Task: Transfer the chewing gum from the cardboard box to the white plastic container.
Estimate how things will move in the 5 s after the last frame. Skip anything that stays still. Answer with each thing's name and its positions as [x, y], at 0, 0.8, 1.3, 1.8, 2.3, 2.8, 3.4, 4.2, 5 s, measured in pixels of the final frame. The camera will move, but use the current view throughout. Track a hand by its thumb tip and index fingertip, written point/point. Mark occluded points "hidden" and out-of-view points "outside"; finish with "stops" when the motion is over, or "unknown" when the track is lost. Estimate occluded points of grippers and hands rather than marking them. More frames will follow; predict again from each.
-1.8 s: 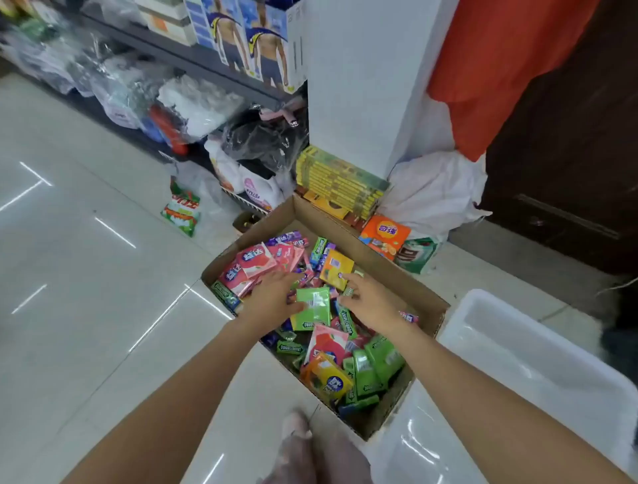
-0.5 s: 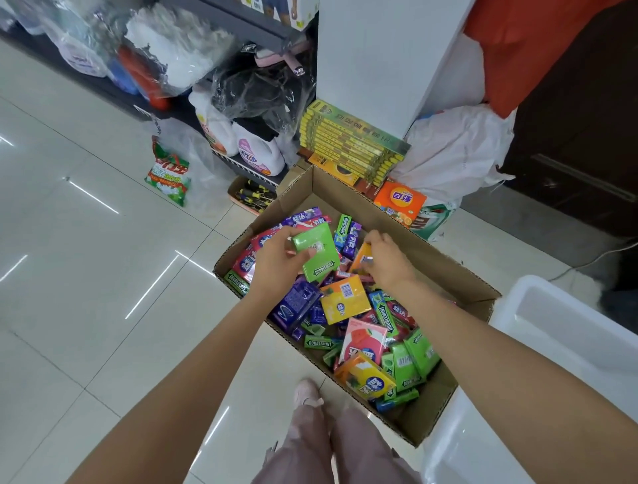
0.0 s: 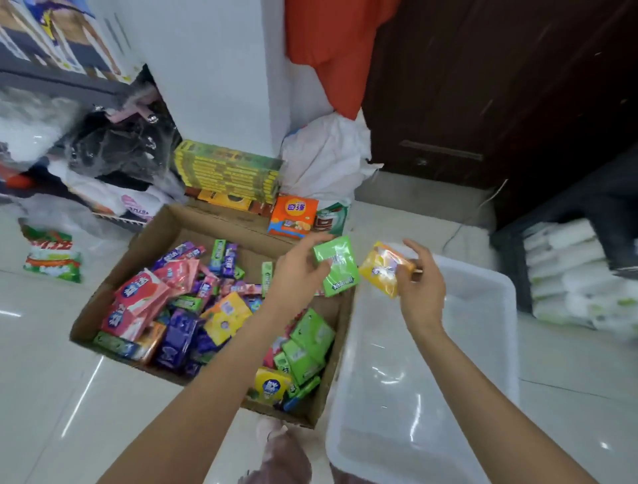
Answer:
green Doublemint gum pack: [336, 265] [400, 304] [396, 298] stops
yellow gum pack: [385, 268] [433, 304] stops
yellow gum pack: [226, 317] [226, 317] [226, 317] [235, 316] [233, 289] [255, 269] [437, 324] [428, 340] [428, 340]
pink gum pack: [179, 274] [179, 274] [179, 274] [179, 274] [168, 287] [214, 280] [402, 328] [385, 349] [385, 349]
left hand: [333, 261]/[336, 237] [404, 309]/[405, 292] [223, 326]/[200, 301] [207, 335]/[178, 285] [170, 308]/[148, 274] [202, 284]/[197, 259] [396, 323]/[396, 305] [336, 320]/[324, 297] [251, 349]/[241, 316]
right hand: [398, 265]/[399, 242] [420, 311]/[411, 293] [271, 315]/[266, 288] [234, 330]/[238, 286] [234, 284]/[244, 274] [269, 267]/[270, 250] [446, 332]/[449, 317] [376, 317]/[364, 298] [274, 321]/[269, 311]

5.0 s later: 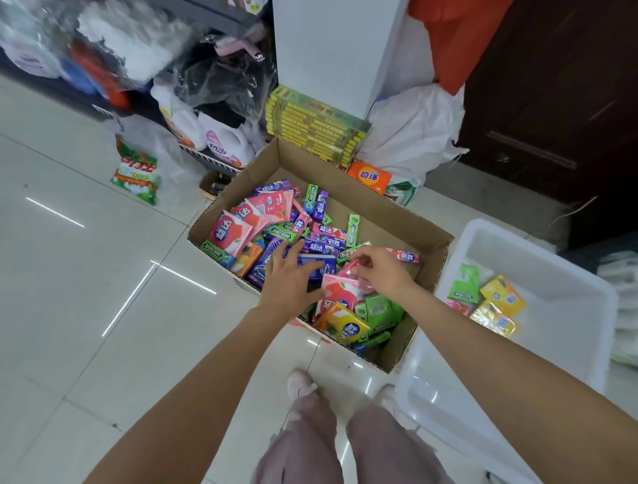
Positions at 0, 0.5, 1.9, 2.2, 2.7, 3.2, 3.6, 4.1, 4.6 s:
pink watermelon gum pack: [340, 293] [374, 265] [469, 297] stops
pink gum pack: [355, 271] [416, 254] [519, 316] stops
pink gum pack: hidden [357, 284] [357, 284] [357, 284] [363, 280] [419, 257] [451, 318] [441, 342] [441, 342]
green Doublemint gum pack: [391, 296] [391, 296] [391, 296] [391, 296] [406, 262] [463, 273] [492, 339] [470, 357] [470, 357]
left hand: [329, 288]/[322, 257] [370, 248]/[363, 251] [388, 278]/[378, 255] [366, 296]/[353, 259] [364, 281]/[361, 258] [425, 247]/[429, 236] [470, 309]/[469, 300] [485, 330]/[484, 312] [368, 319]/[351, 284]
right hand: [353, 268]/[348, 258] [433, 249]/[436, 245] [432, 280]/[422, 257] [394, 289]/[378, 266] [416, 255]/[420, 252] [492, 271]/[494, 266] [531, 341]/[523, 326] [508, 333]/[494, 317] [399, 291]/[389, 276]

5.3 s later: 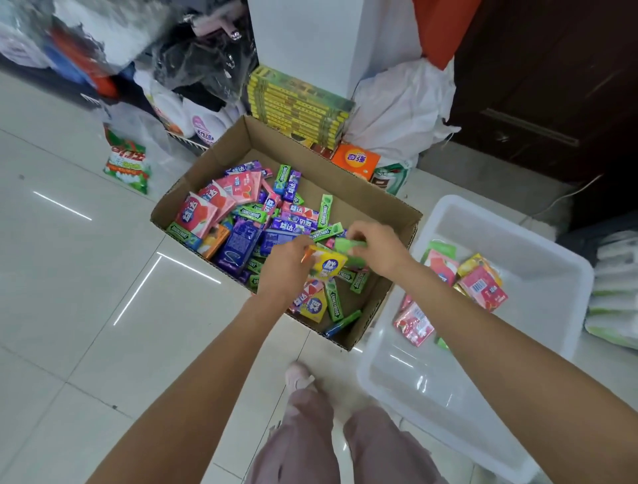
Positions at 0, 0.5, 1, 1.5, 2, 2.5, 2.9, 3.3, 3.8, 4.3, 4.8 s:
green Doublemint gum pack: [349, 247] [479, 243] [478, 279] [489, 274] stops
yellow gum pack: [327, 262] [437, 243] [450, 262] stops
pink watermelon gum pack: [217, 198] [217, 198] [217, 198] [217, 198] [220, 198] [223, 198] [232, 190] [298, 186] [472, 287] [446, 320] [447, 347]
pink watermelon gum pack: [240, 187] [240, 187] [240, 187] [240, 187] [240, 187] [244, 186] [261, 177] [343, 172] [488, 280] [459, 313] [466, 314]
left hand: [315, 254]/[312, 245] [438, 232]/[430, 219] [455, 261]/[446, 250] [367, 231]/[353, 221] [226, 201]/[211, 171] [229, 207]/[222, 176] [244, 202]/[235, 169] [309, 205]/[306, 161] [468, 300]/[472, 258] [441, 337]/[442, 297] [372, 273]/[371, 253]
right hand: [351, 249]/[348, 242] [499, 240]/[501, 217] [512, 281]/[499, 256] [402, 232]/[390, 215] [260, 198]/[260, 170] [251, 183]/[255, 173] [274, 172]/[267, 166] [366, 168]/[359, 158] [510, 291]/[512, 274] [489, 332]/[478, 317] [421, 278]/[407, 259]

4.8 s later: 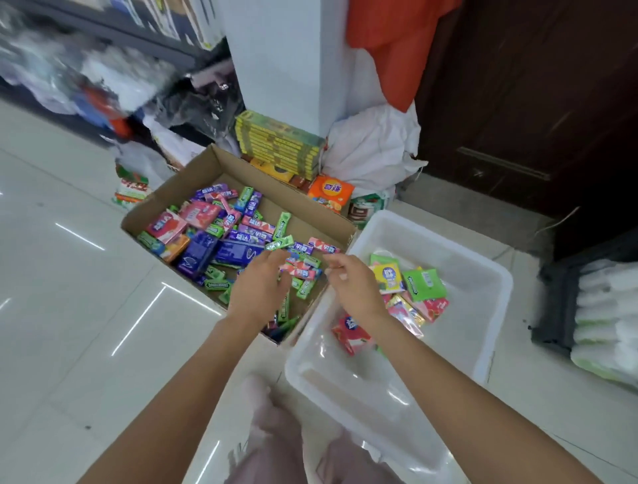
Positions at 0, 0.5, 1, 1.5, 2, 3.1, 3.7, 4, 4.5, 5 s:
pink gum pack: [199, 214] [199, 214] [198, 212] [208, 213] [303, 225] [378, 366] stops
pink watermelon gum pack: [166, 227] [174, 227] [182, 228] [186, 223] [267, 234] [341, 352] stops
dark blue gum box: [197, 253] [197, 253] [197, 253] [197, 253] [197, 253] [197, 253] [197, 253] [203, 245] [195, 245] [265, 241]
dark blue gum box: [238, 253] [238, 253] [238, 253] [238, 253] [238, 253] [238, 253] [238, 253] [231, 250] [239, 232] [309, 240]
left hand: [287, 266]/[289, 251] [170, 215]/[166, 191] [177, 229]/[181, 200] [184, 225]/[178, 193] [269, 244]/[266, 203] [309, 303]/[311, 283] [200, 247]/[192, 206] [203, 253]/[199, 210] [193, 230]/[197, 216] [268, 221]/[273, 213]
right hand: [331, 271]/[322, 256] [204, 212]/[208, 191] [189, 220]/[209, 194] [216, 212]/[214, 203] [306, 232]/[316, 202] [360, 310]/[352, 292] [218, 250]/[233, 208] [234, 265]/[235, 219] [236, 238]/[239, 238] [308, 238]/[320, 226]

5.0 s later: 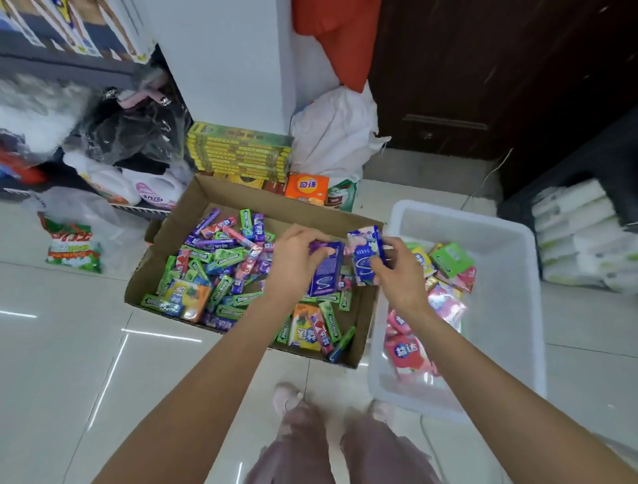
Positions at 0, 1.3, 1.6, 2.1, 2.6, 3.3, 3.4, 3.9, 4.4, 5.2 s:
dark blue gum box: [325, 268] [427, 300] stops
dark blue gum box: [366, 254] [474, 331] stops
slim pink gum stick pack: hidden hidden hidden hidden [257, 228] [428, 254] [432, 259] [427, 258] stops
bunch of pink and purple gum sticks: hidden hidden hidden [279, 249] [294, 238] [456, 260] [461, 267] [459, 272] [456, 277] [456, 277]
slim green Doublemint stick pack: hidden hidden hidden [254, 221] [254, 221] [254, 221] [254, 221] [254, 221] [254, 221] [250, 233]
left hand: [328, 248]/[328, 238] [304, 258]/[296, 239] [250, 256]/[250, 220] [241, 250]/[241, 227] [249, 224]/[249, 228] [425, 253]/[430, 241] [427, 257]/[432, 248] [415, 248]/[412, 234] [252, 228]/[242, 211] [233, 236]/[230, 214]
right hand: [371, 254]/[376, 238] [351, 267]/[345, 239] [286, 262]/[289, 230] [274, 267]/[288, 241] [286, 244]/[297, 239] [456, 264]/[461, 269] [462, 271]/[468, 276] [441, 254]/[438, 240] [293, 226]/[292, 206] [256, 240]/[262, 227]

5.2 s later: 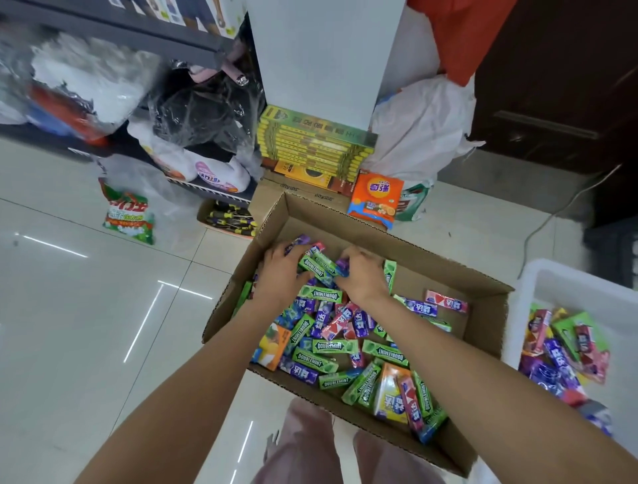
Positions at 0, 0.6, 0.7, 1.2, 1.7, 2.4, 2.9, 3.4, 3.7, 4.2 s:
slim purple gum stick pack: [298, 245] [314, 248] [318, 247] [532, 316] [560, 362] hidden hidden hidden hidden hidden
slim green Doublemint stick pack: [327, 263] [347, 255] [356, 253] [567, 318] [573, 368] [572, 376] stops
bunch of pink and purple gum sticks: hidden hidden hidden hidden hidden hidden [311, 272] [309, 266] [308, 263] [327, 258]
slim green Doublemint stick pack: hidden hidden hidden [320, 294] [320, 294] [320, 294] [320, 294] [327, 278] [331, 280] [360, 268]
left hand: [309, 268]/[308, 240] [312, 256]/[316, 237] [319, 256]/[324, 240] [541, 343]/[546, 313] [568, 386]/[568, 358] [358, 341]/[347, 318] [306, 298]/[290, 254] [293, 276]/[293, 263] [303, 270]/[305, 266] [326, 267]/[319, 250]
right hand: [336, 276]/[342, 260] [353, 264]/[358, 254] [363, 263]/[368, 252] [603, 344]/[596, 324] [621, 401]/[609, 379] [436, 333]/[427, 306] [318, 302]/[331, 258] [327, 284]/[336, 270] [329, 288]/[333, 270] [357, 275]/[365, 270]

